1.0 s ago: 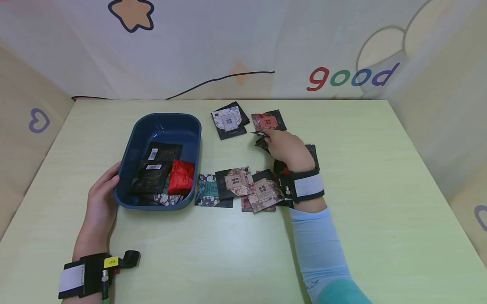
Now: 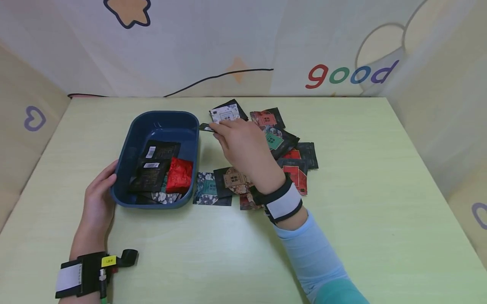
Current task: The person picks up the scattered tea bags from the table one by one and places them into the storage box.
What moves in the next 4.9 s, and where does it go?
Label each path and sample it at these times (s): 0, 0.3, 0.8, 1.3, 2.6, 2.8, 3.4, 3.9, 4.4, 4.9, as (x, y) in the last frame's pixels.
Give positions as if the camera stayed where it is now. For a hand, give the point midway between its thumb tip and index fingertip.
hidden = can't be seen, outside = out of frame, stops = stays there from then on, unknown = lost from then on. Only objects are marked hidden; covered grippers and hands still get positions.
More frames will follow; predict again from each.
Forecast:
black tea bag with barcode: (208, 127) (192, 138) (169, 170) (154, 192) (153, 184) stops
green and grey floral tea bag: (277, 139) (277, 139) (277, 139) (277, 139) (277, 139) (265, 141) (262, 133) (237, 120) (172, 137) (156, 154)
right hand: (218, 132) (204, 143) (180, 170) (168, 191) (258, 140) (266, 144) (266, 136) (242, 121) (183, 138) (166, 154)

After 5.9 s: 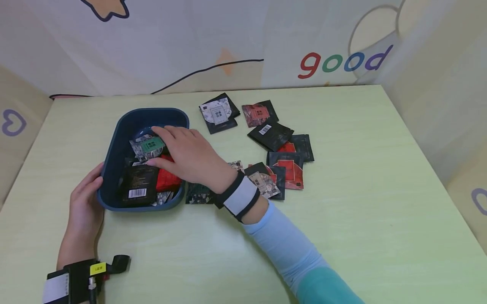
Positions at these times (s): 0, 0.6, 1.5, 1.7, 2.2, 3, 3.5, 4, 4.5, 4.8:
green and yellow tea bag: (270, 133) (270, 133) (263, 132) (263, 131) (263, 120) (209, 111) (159, 137) (144, 178) (141, 185) (141, 184)
right hand: (162, 147) (222, 120) (270, 132) (270, 132) (275, 119) (224, 118) (177, 138) (160, 170) (158, 182) (163, 167)

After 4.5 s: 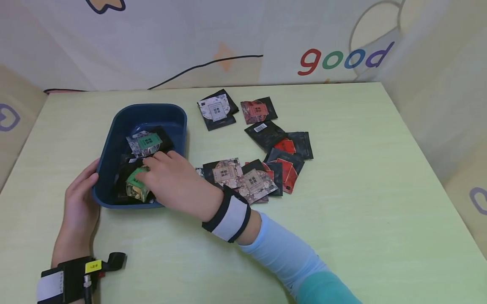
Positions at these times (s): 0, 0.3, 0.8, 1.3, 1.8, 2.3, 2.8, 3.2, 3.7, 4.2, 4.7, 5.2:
bright red and black tea bag: (266, 134) (266, 134) (266, 134) (266, 134) (266, 134) (262, 133) (261, 130) (264, 118) (243, 101) (201, 100) (153, 129) (133, 172)
right hand: (155, 179) (160, 165) (189, 141) (228, 126) (256, 127) (271, 132) (273, 131) (274, 120) (254, 106) (220, 105) (172, 129) (150, 166)

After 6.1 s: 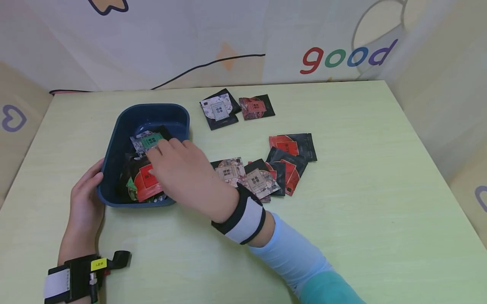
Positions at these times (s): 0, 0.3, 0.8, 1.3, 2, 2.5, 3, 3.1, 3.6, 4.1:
beige floral tea bag: (229, 170) (229, 170) (229, 170) (229, 170) (229, 170) (229, 170) (215, 175) (215, 176) (213, 165) (208, 151)
right hand: (164, 166) (192, 149) (224, 144) (227, 157) (228, 163) (226, 168) (228, 178) (226, 176) (225, 167) (222, 149)

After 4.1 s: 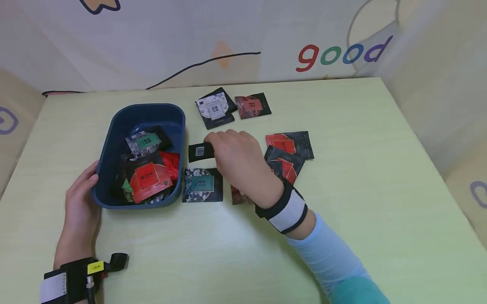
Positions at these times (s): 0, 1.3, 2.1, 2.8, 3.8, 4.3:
beige floral tea bag: (203, 151) (133, 171) (131, 176) (137, 176) stops
right hand: (218, 149) (149, 175) (151, 180) (221, 135) (294, 129) (292, 133)

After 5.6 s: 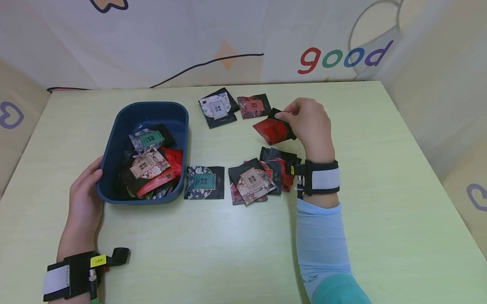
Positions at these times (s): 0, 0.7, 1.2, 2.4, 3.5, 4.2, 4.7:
pinkish red floral tea bag: (275, 128) (268, 123) (226, 110) (150, 163) stops
right hand: (282, 117) (277, 112) (243, 109) (161, 175) (218, 135) (261, 130) (271, 134)

